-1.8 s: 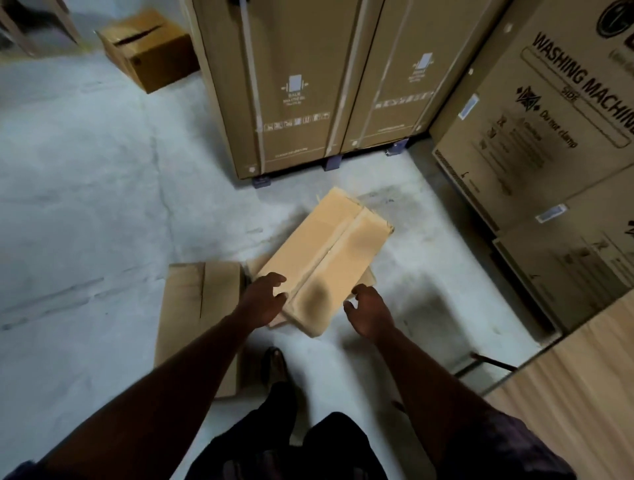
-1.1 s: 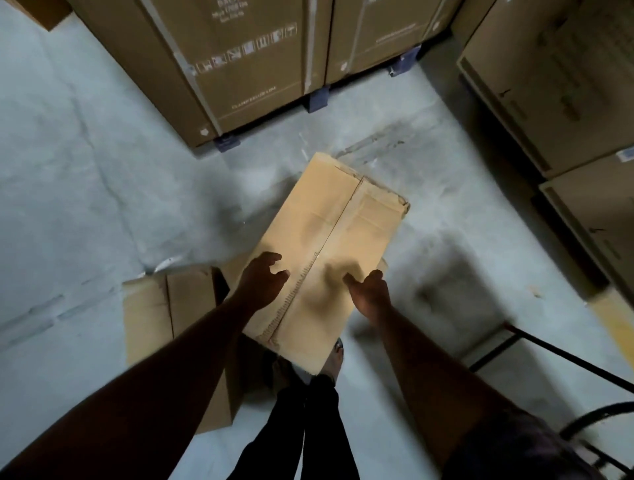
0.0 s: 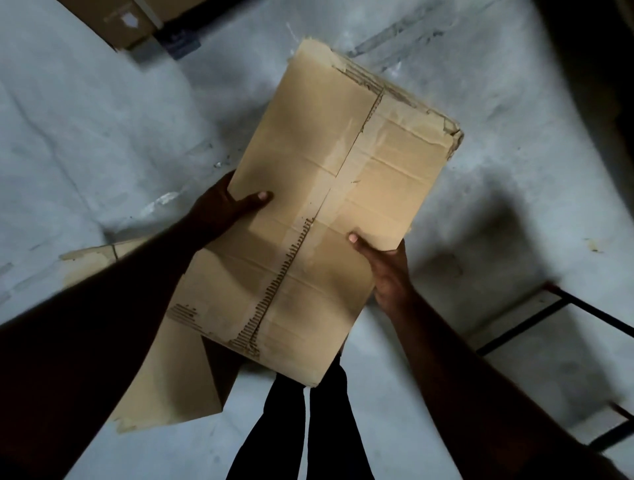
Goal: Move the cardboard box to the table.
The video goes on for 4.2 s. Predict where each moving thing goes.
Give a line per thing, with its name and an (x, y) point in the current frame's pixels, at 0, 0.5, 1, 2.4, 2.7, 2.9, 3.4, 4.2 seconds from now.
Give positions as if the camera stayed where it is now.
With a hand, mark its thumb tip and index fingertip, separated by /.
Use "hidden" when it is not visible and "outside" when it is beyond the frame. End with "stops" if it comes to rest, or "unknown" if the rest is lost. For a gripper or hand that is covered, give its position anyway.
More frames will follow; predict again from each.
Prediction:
cardboard box with torn seam: (313, 216) (320, 247) (326, 448) hidden hidden hidden hidden hidden
left hand: (273, 193)/(254, 173) (256, 214)/(243, 191) (100, 448)/(136, 349) unknown
right hand: (342, 240)/(367, 225) (379, 241)/(391, 227) (559, 473)/(506, 357) unknown

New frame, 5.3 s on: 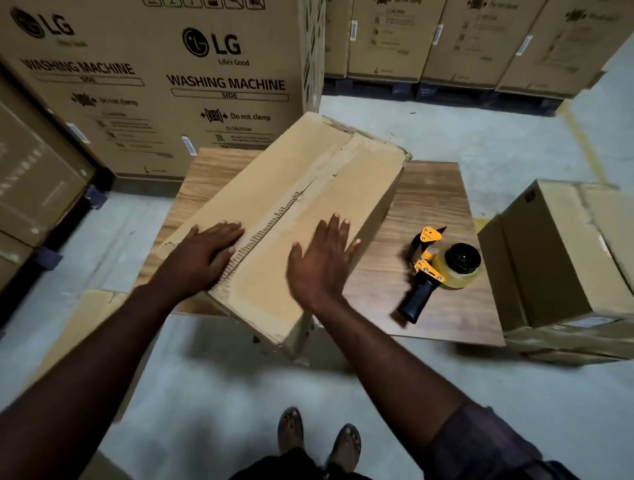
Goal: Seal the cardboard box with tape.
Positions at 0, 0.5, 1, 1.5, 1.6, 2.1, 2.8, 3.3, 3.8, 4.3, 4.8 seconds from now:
cardboard box with torn seam: (289, 226) (290, 227) (288, 222) (283, 227) (283, 228) (290, 218) (295, 213) (296, 210) (300, 212) (340, 218) (340, 227)
orange and black tape dispenser: (439, 268) (439, 268) (439, 268) (439, 268) (439, 268) (439, 268) (439, 268) (446, 269) (459, 250) (504, 129) (349, 131)
left hand: (236, 251)/(245, 229) (271, 269)/(249, 239) (245, 254)/(236, 227) (217, 209)/(221, 186) (221, 206)/(223, 184) (241, 188)/(238, 167) (315, 208)/(293, 185) (314, 209)/(294, 185) (317, 211)/(293, 186) (365, 220)/(334, 191) (299, 149)/(317, 154)
right hand: (297, 245)/(323, 222) (361, 169)/(391, 151) (373, 171)/(411, 160) (376, 218)/(422, 213) (379, 222)/(426, 218) (382, 231)/(434, 232) (399, 212)/(430, 218) (424, 289)/(418, 302) (436, 260)/(441, 264) (471, 158)/(472, 170) (355, 173)/(365, 179)

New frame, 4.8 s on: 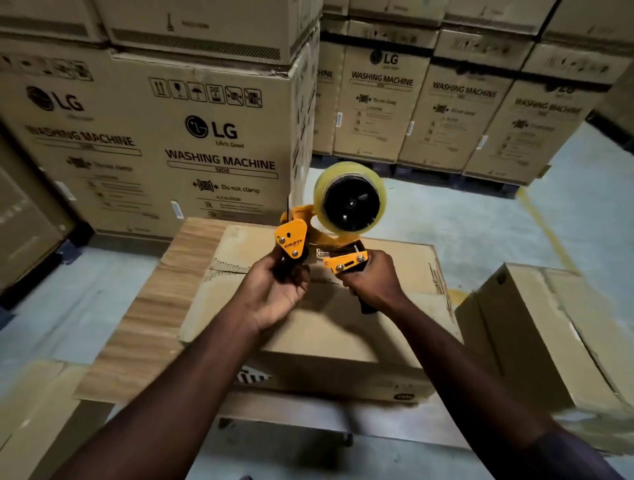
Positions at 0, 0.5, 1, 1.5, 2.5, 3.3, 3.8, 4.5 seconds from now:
orange and black tape dispenser: (332, 228) (248, 226) (202, 222) (197, 232) (258, 242) (354, 260) (382, 274) (498, 286)
left hand: (283, 245)/(300, 252) (244, 266)/(256, 268) (202, 267)/(206, 271) (205, 265)/(207, 280) (211, 268)/(215, 263) (270, 297)/(264, 268) (333, 308)/(327, 276) (409, 320)/(397, 297)
right hand: (337, 270)/(346, 277) (299, 270)/(305, 264) (273, 259)/(283, 256) (275, 270)/(284, 256) (319, 279)/(331, 274) (388, 285)/(403, 289) (390, 292)/(401, 290) (471, 301)/(485, 303)

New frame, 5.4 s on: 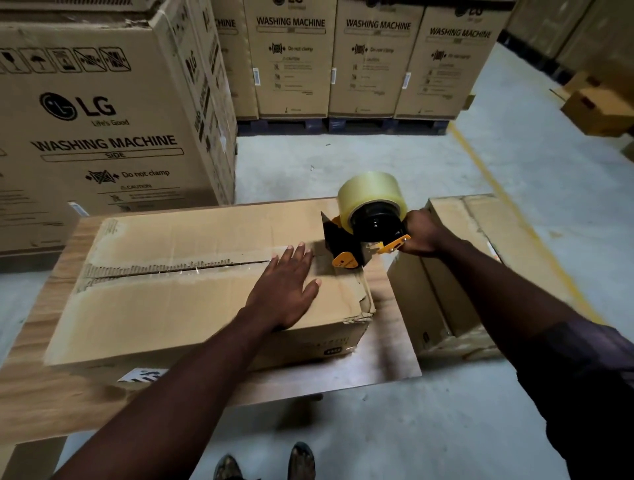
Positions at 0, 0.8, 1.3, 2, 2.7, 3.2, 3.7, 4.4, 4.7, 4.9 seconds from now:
cardboard box with torn seam: (216, 289) (219, 284) (214, 285) (213, 282) (212, 282) (198, 285) (191, 289) (174, 294) stops
orange and black tape dispenser: (368, 223) (384, 224) (384, 223) (393, 236) (394, 270) (374, 290) (368, 291) (370, 286) stops
left hand: (316, 278)/(309, 246) (317, 275)/(308, 246) (347, 269)/(348, 243) (347, 270)/(343, 240) (346, 270)/(343, 240) (331, 276)/(330, 244) (324, 278)/(324, 246) (303, 286)/(305, 249) (216, 292)/(214, 257) (205, 292)/(201, 258)
right hand: (394, 242)/(415, 240) (399, 244)/(413, 242) (395, 246)/(407, 243) (417, 264)/(428, 266) (389, 301)/(397, 301) (355, 308)/(361, 316) (344, 265)/(353, 286) (296, 254)/(322, 240) (288, 260)/(321, 242) (218, 272)/(248, 251)

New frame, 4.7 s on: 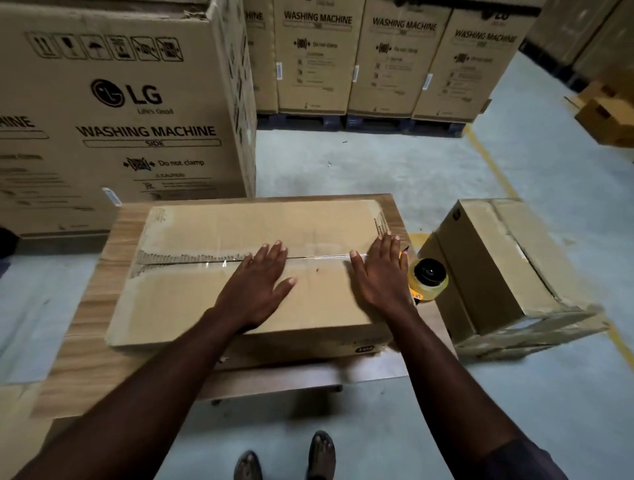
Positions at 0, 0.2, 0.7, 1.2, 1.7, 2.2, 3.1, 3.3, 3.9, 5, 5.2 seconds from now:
cardboard box with torn seam: (258, 277) (258, 277) (258, 277) (258, 277) (258, 277) (258, 277) (257, 275) (239, 274) (194, 234) (271, 238) (272, 238)
left hand: (292, 279)/(285, 246) (282, 278)/(272, 247) (200, 289)/(202, 266) (169, 291)/(178, 273) (155, 290)/(164, 268) (157, 280)/(145, 249) (170, 225)/(159, 215) (142, 240)/(130, 230) (117, 265)/(93, 270) (265, 321)/(263, 277) (269, 312)/(258, 274)
right hand: (356, 252)/(383, 237) (296, 260)/(316, 242) (283, 267)/(305, 247) (228, 280)/(245, 253) (192, 288)/(202, 260) (161, 281)/(177, 251) (99, 307)/(152, 257) (81, 332)/(125, 272) (170, 321)/(166, 272) (335, 308)/(318, 287) (390, 299)/(395, 273)

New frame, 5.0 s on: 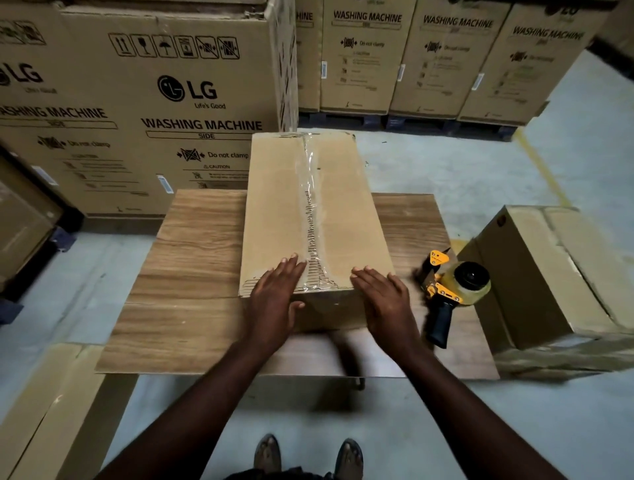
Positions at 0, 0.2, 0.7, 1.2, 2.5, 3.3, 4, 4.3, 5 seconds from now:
orange and black tape dispenser: (451, 290) (451, 290) (454, 290) (460, 231) (291, 270) (281, 259) (283, 259) (297, 267) (364, 260)
left hand: (301, 305)/(303, 262) (306, 296)/(298, 259) (303, 301)/(298, 261) (310, 288)/(299, 258) (244, 303)/(254, 306) (241, 293)/(249, 311) (245, 286)/(242, 280) (244, 288)/(239, 286) (301, 310)/(305, 279)
right hand: (369, 300)/(354, 277) (426, 297)/(433, 271) (426, 310)/(428, 309) (424, 251)/(426, 259) (330, 288)/(343, 288) (315, 280)/(330, 271) (317, 284)/(334, 275) (330, 285)/(345, 276) (389, 280)/(408, 286)

